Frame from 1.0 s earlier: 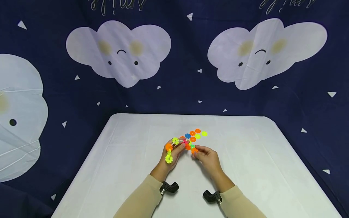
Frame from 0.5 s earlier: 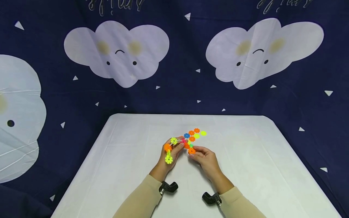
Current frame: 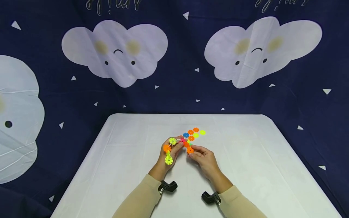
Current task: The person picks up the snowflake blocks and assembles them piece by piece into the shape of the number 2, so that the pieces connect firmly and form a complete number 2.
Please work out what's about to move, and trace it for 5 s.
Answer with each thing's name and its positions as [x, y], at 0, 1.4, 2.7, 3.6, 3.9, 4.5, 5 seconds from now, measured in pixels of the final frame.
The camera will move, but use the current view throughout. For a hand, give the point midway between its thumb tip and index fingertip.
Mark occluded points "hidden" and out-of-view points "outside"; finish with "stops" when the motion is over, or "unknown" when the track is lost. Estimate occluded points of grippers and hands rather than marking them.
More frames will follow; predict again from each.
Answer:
orange snowflake block: [190, 150] [181, 143] [181, 143] [183, 145] [182, 143] stops
left hand: [183, 141] [177, 137] [176, 136] [181, 140] [178, 138] [175, 137] [174, 138]
right hand: [191, 151] [190, 151] [188, 150] [189, 150] [189, 150] [189, 144] [190, 144]

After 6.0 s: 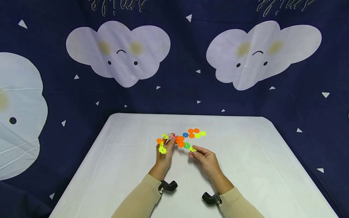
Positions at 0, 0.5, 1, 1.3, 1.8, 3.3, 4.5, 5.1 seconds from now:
multicolored snowflake block chain: [170, 138] [170, 138] [171, 137] [173, 136] [173, 136] [171, 134] [165, 132] [166, 132]
orange snowflake block: [181, 144] [181, 144] [182, 144] [183, 141] [182, 141] [177, 137] [171, 135] [173, 135]
green snowflake block: [187, 145] [187, 145] [188, 146] [189, 145] [188, 145] [184, 142] [177, 139] [179, 139]
yellow snowflake block: [193, 150] [192, 149] [193, 149] [192, 149] [191, 150] [188, 146] [181, 143] [183, 143]
right hand: [194, 151] [193, 150] [193, 151] [194, 150] [192, 151] [193, 148] [183, 146] [190, 146]

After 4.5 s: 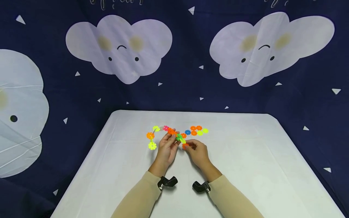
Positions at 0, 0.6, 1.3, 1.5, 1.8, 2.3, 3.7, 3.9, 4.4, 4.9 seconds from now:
green snowflake block: [179, 137] [181, 137] [183, 138] [184, 139] [184, 138] [183, 139] [184, 139] [183, 138] [181, 137] [172, 135]
orange snowflake block: [185, 146] [190, 144] [191, 145] [191, 145] [193, 144] [191, 146] [192, 145] [191, 144] [189, 144] [180, 142]
left hand: [175, 133] [178, 134] [179, 135] [180, 136] [181, 135] [180, 136] [182, 136] [186, 138] [185, 137] [178, 135]
right hand: [185, 145] [192, 144] [192, 145] [193, 145] [194, 145] [193, 146] [194, 146] [194, 145] [194, 144] [195, 142]

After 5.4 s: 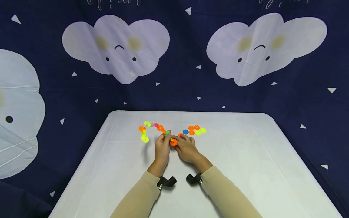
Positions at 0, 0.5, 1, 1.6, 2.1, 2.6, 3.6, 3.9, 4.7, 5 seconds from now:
multicolored snowflake block chain: [157, 127] [161, 127] [165, 127] [164, 128] [166, 128] [168, 126] [192, 123] [196, 126] [191, 122] [191, 123]
orange snowflake block: [162, 130] [166, 130] [172, 133] [171, 133] [173, 133] [175, 132] [190, 131] [191, 133] [189, 130] [189, 131]
green snowflake block: [167, 133] [170, 135] [176, 136] [175, 136] [177, 136] [179, 135] [187, 138] stops
yellow snowflake block: [175, 140] [175, 141] [179, 141] [179, 140] [181, 141] [182, 140] hidden hidden hidden hidden
orange snowflake block: [173, 142] [177, 144] [182, 145] [183, 143] [185, 144] stops
yellow snowflake block: [203, 130] [203, 130] [203, 130] [203, 130] [203, 130] [203, 130] [203, 130] [203, 130] [208, 139] [203, 144]
left hand: [171, 133] [176, 136] [177, 135] [178, 134] [181, 136] [182, 136] [189, 146] stops
right hand: [175, 145] [186, 149] [188, 148] [188, 147] [189, 147] [188, 148] [193, 147] [204, 138] [205, 138] [203, 142]

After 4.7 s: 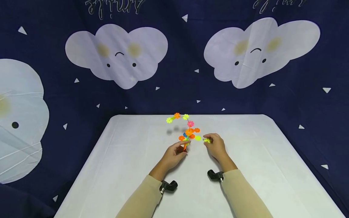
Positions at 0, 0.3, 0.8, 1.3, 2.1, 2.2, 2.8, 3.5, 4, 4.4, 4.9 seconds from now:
multicolored snowflake block chain: [190, 125] [190, 125] [192, 127] [191, 128] [199, 132] [201, 133] [198, 131] [198, 131] [192, 126] stops
orange snowflake block: [189, 133] [189, 133] [191, 135] [190, 134] [196, 140] [197, 141] [196, 139] [195, 138] [191, 134] stops
green snowflake block: [187, 139] [187, 139] [189, 141] [189, 140] [194, 146] [194, 146] [193, 144] [193, 144] [189, 141] stops
orange snowflake block: [185, 147] [185, 147] [187, 150] [187, 148] [190, 155] [190, 155] [190, 154] [190, 154] [186, 150] stops
yellow snowflake block: [207, 140] [202, 146] [192, 150] [192, 151] [192, 157] [192, 157] [191, 157] [191, 156] [189, 151] stops
yellow snowflake block: [198, 138] [198, 138] [198, 138] [198, 138] [198, 138] [198, 138] [198, 138] [198, 138] [198, 138] [196, 139] [194, 145]
left hand: [189, 148] [190, 148] [191, 149] [190, 149] [193, 156] [193, 156] [194, 154] [193, 154] [190, 150] stops
right hand: [205, 140] [203, 144] [193, 150] [193, 151] [192, 158] [192, 158] [192, 156] [193, 156] [198, 146] [197, 137] [196, 144]

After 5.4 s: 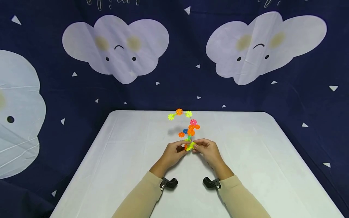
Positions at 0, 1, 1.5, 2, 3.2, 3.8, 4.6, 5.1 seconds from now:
multicolored snowflake block chain: [194, 124] [186, 119] [186, 120] [187, 120] [187, 120] [187, 120] [188, 121] [189, 122]
orange snowflake block: [191, 132] [184, 127] [184, 127] [184, 127] [185, 128] [184, 127] [186, 129] [187, 130]
green snowflake block: [189, 138] [182, 132] [183, 133] [183, 133] [183, 133] [183, 133] [184, 135] [186, 136]
orange snowflake block: [187, 147] [180, 142] [181, 142] [181, 143] [181, 143] [181, 143] [181, 143] [183, 145]
yellow snowflake block: [189, 148] [183, 143] [184, 144] [184, 144] [184, 144] [184, 144] [184, 145] [186, 147]
orange snowflake block: [192, 133] [192, 133] [193, 137] [193, 139] hidden [192, 139] [191, 141] [192, 144]
left hand: [190, 147] [184, 142] [184, 142] [184, 143] [184, 143] [184, 143] [184, 144] [186, 145]
right hand: [194, 144] [195, 134] [193, 137] [194, 138] [190, 145] [194, 139] [193, 141] [194, 142]

